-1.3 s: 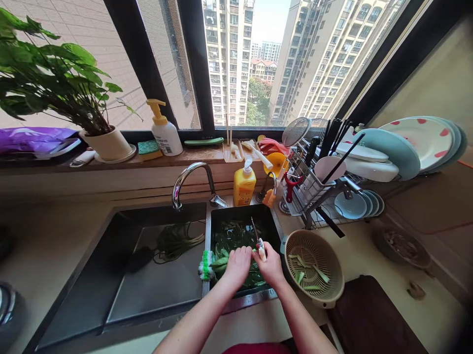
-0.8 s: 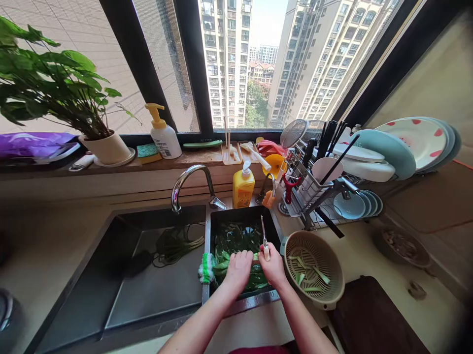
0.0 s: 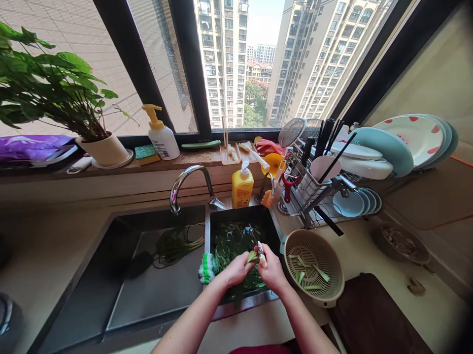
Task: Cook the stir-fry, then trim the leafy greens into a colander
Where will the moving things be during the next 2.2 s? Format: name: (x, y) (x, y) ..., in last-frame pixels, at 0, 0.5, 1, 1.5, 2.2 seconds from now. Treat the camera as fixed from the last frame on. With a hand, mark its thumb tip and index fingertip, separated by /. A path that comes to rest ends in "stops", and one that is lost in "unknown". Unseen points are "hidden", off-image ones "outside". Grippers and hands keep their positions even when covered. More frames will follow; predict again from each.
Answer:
white-handled kitchen scissors: (261, 253) (265, 249) (269, 246) (276, 249) (325, 315)
bunch of leafy greens: (247, 263) (241, 283) (246, 283) (254, 271) (305, 281)
left hand: (254, 263)/(253, 265) (258, 269)/(256, 273) (262, 272)/(262, 273) (259, 273)/(256, 277) (315, 291)/(313, 290)
right hand: (262, 264)/(255, 251) (255, 264)/(256, 254) (258, 254)/(263, 251) (267, 254)/(272, 248) (322, 337)/(312, 314)

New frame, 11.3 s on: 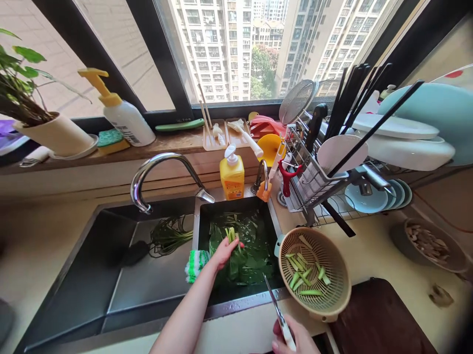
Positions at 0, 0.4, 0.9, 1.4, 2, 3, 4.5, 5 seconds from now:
white-handled kitchen scissors: (282, 323) (255, 255) (255, 263) (261, 269) (263, 265) (287, 262) (342, 334) (284, 336)
bunch of leafy greens: (233, 250) (235, 265) (217, 272) (235, 272) (246, 275) (248, 280) (293, 282) (176, 282)
left hand: (240, 240)/(240, 240) (244, 271)/(244, 269) (243, 271)/(246, 270) (246, 274)/(252, 258) (253, 288)/(251, 242) (257, 293)/(258, 287) (322, 293)/(320, 285) (179, 269)/(182, 262)
right hand: (270, 338)/(273, 333) (250, 269)/(247, 246) (244, 263)/(247, 261) (246, 270)/(252, 264) (251, 269)/(254, 261) (271, 263)/(276, 255) (329, 336)/(327, 340) unknown

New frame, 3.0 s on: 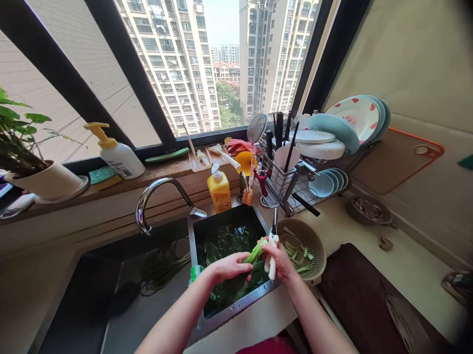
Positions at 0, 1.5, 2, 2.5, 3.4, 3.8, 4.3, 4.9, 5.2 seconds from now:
white-handled kitchen scissors: (273, 241) (321, 282) (283, 300) (241, 319) (275, 310) (289, 307) (288, 309) (294, 311) (290, 307)
bunch of leafy greens: (248, 264) (280, 253) (187, 285) outside hidden hidden hidden hidden hidden
left hand: (256, 269)/(256, 268) (300, 254)/(300, 253) (187, 272)/(189, 269) outside (237, 256)/(238, 257) (248, 271)/(247, 270) (246, 266)/(244, 267) (235, 264)/(236, 256) (238, 262)/(238, 261)
right hand: (262, 245)/(265, 240) (313, 285)/(313, 291) unknown

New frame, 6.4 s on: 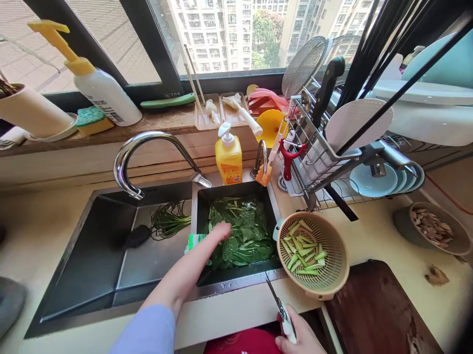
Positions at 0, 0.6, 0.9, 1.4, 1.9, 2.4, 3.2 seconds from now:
white-handled kitchen scissors: (282, 311) (290, 317) (288, 313) (290, 312) (224, 255) (248, 246) (255, 281)
bunch of leafy greens: hidden hidden hidden (240, 251) (208, 268) (231, 249) (217, 237)
left hand: (232, 231)/(231, 230) (239, 231)/(241, 232) (243, 229)/(243, 229) (248, 242)/(245, 245) (227, 268)/(221, 273) (230, 265)/(236, 242) (231, 238)/(232, 236)
right hand: (281, 341)/(278, 326) (286, 346)/(283, 327) (287, 348)/(284, 328) (287, 344)/(286, 329) (229, 267)/(229, 258) (235, 248)/(237, 245) (245, 292)/(248, 282)

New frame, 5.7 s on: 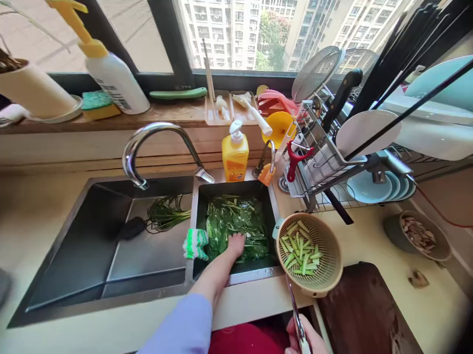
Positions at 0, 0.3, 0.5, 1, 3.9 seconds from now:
white-handled kitchen scissors: hidden (300, 311) (297, 312) (288, 317) (281, 307)
left hand: (245, 250)/(247, 240) (247, 233)/(244, 230) (240, 232)/(238, 233) (238, 247)/(237, 243) (225, 253)/(221, 251)

